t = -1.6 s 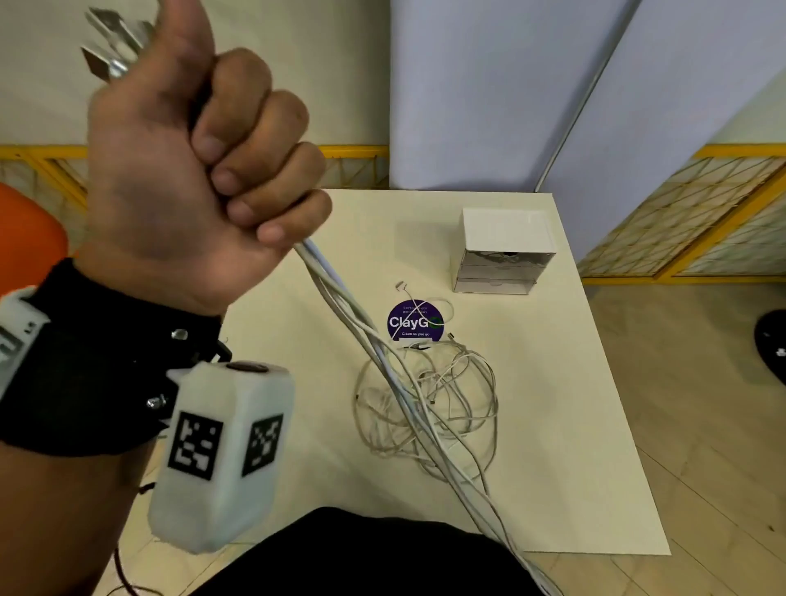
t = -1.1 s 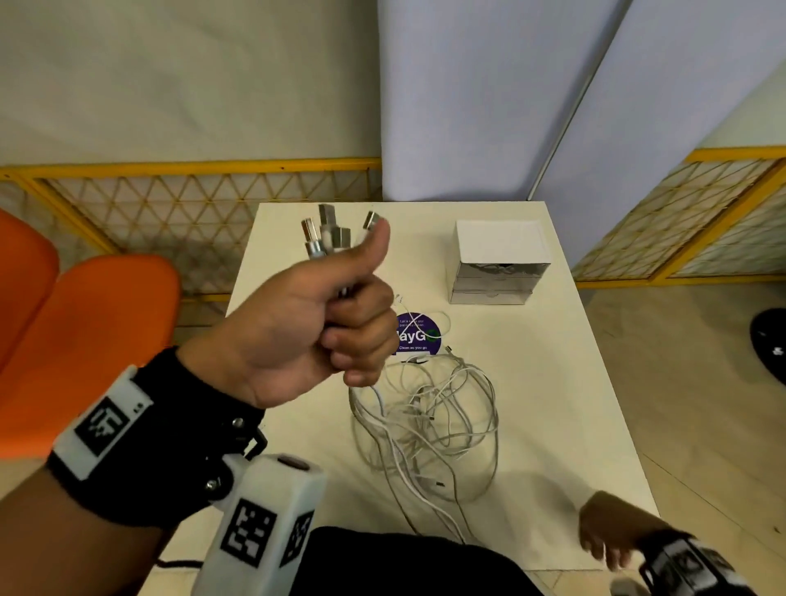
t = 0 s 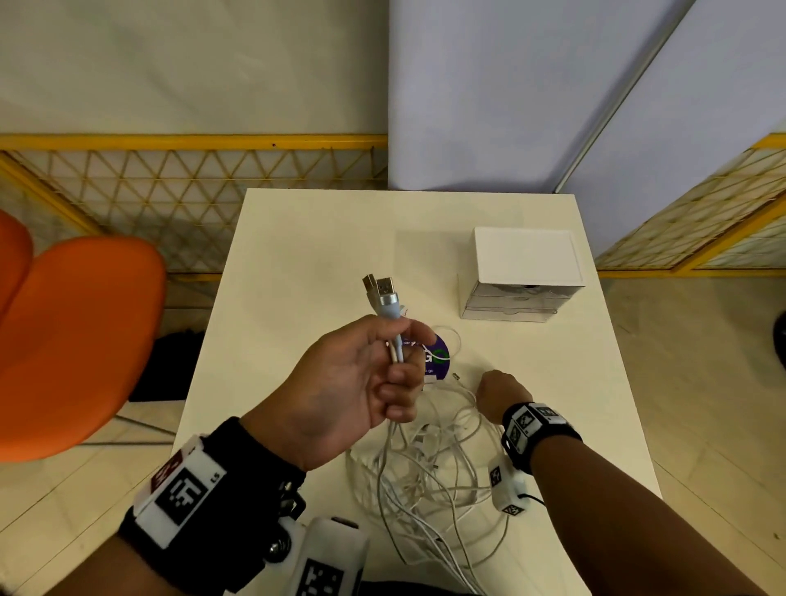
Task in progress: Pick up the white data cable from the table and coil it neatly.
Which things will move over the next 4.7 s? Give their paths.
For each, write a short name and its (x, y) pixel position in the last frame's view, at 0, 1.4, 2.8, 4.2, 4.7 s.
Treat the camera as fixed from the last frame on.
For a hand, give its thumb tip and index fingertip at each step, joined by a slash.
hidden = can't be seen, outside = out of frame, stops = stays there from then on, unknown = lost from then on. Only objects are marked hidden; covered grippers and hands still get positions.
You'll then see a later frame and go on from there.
bundle of white USB cables: (393, 424) (396, 553) outside (358, 588) (332, 530)
white data cable: (473, 424) (491, 548) (487, 521) (420, 450) (642, 503)
left hand: (409, 330)/(430, 346) (481, 411)/(462, 443) (392, 434)/(386, 510) (422, 437)/(421, 437) (325, 357)/(365, 367)
right hand: (483, 392)/(485, 390) (447, 440)/(462, 434) (459, 416)/(467, 446) (407, 498)/(397, 518) (784, 535)/(752, 567)

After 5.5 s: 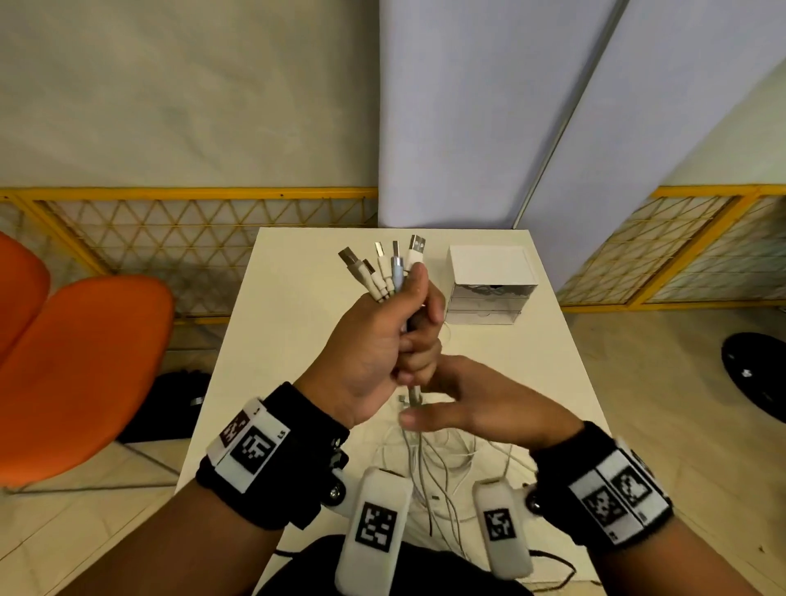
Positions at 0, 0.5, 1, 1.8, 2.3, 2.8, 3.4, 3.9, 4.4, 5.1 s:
bundle of white USB cables: (415, 399) (433, 416) (435, 383) (408, 381) (383, 379) (361, 358) (370, 360) (399, 374) (383, 355) (356, 405)
white data cable: hidden hidden hidden hidden hidden (424, 391) (421, 389) (437, 381) (433, 368) (418, 375)
left hand: (424, 269)/(433, 323) (467, 306)/(430, 363) (403, 226)/(395, 325) unknown
right hand: (400, 415)/(388, 387) (405, 452)/(453, 442) (542, 560)/(558, 567) unknown

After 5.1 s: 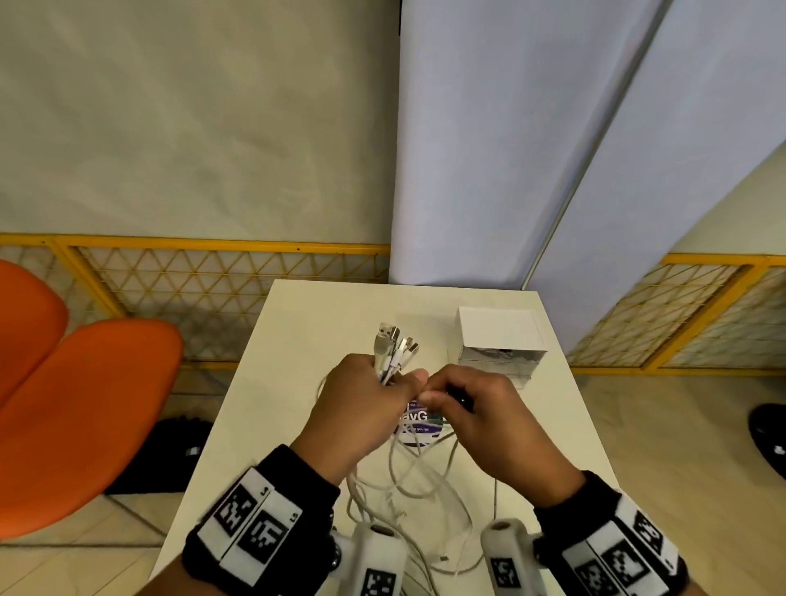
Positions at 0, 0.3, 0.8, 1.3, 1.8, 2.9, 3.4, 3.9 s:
bundle of white USB cables: (357, 485) (376, 466) (373, 452) (383, 470) (399, 464) (392, 464) (381, 457) (404, 453)
white data cable: (424, 455) (448, 431) (456, 394) (427, 271) (408, 286) (424, 265) (530, 351) hidden
left hand: (422, 363)/(406, 393) (425, 347)/(420, 374) (443, 356)/(409, 368) (425, 354)/(421, 368) (418, 344)/(420, 353) (431, 342)/(431, 340) (425, 356)/(430, 345) (432, 332)/(381, 379)
right hand: (422, 393)/(418, 404) (445, 429)/(445, 446) (447, 424)/(442, 440) (425, 392)/(432, 422) (461, 461)/(458, 468) (434, 455)/(426, 402) (531, 373)/(513, 404) (737, 557)/(732, 552)

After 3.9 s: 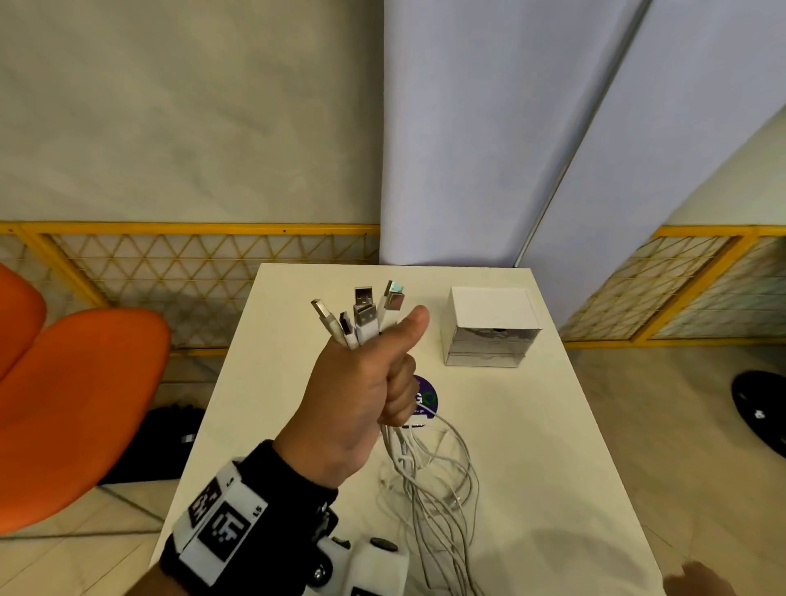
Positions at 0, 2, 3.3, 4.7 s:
bundle of white USB cables: (399, 449) hidden (318, 420) (371, 422)

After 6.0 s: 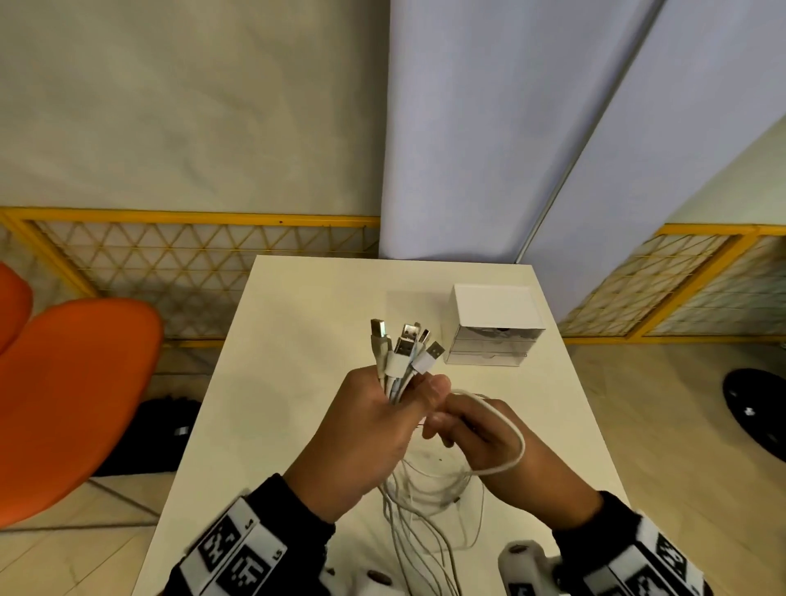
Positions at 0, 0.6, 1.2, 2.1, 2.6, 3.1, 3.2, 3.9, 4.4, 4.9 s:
bundle of white USB cables: (392, 489) (390, 479) (383, 477) (379, 475) (385, 469) (389, 469) (400, 467) (435, 489) (448, 477) hidden
white data cable: (518, 449) (495, 400) (471, 413) (454, 434) (473, 438) (547, 536) (542, 551) hidden hidden hidden
left hand: (451, 376)/(431, 412) (394, 349)/(385, 398) (425, 356)/(412, 395) (404, 345)/(418, 368) (422, 358)/(429, 368) (385, 331)/(405, 375) (393, 322)/(377, 388) (441, 340)/(405, 424) (413, 356)/(427, 463) unknown
right hand: (433, 410)/(430, 436) (473, 427)/(467, 445) (443, 382)/(439, 402) (471, 416)/(463, 435) (468, 406)/(458, 456) (665, 469)/(658, 505) (663, 503)/(682, 546) (404, 521)/(404, 515) (503, 581)/(535, 581) unknown

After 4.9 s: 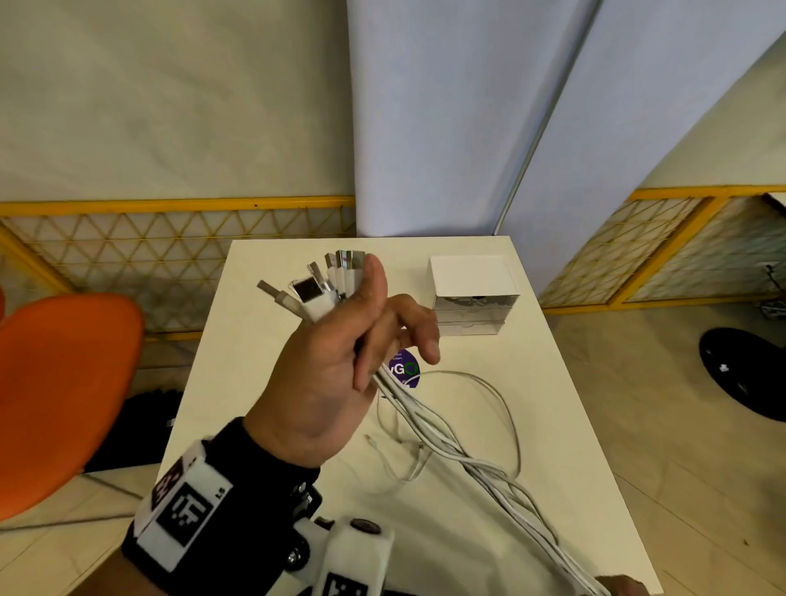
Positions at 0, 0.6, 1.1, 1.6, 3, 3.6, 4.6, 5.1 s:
bundle of white USB cables: hidden hidden hidden (304, 423) (336, 451) (378, 443) (350, 427) hidden
white data cable: (391, 473) (391, 473) (375, 430) (362, 392) hidden (402, 446) (473, 474) hidden

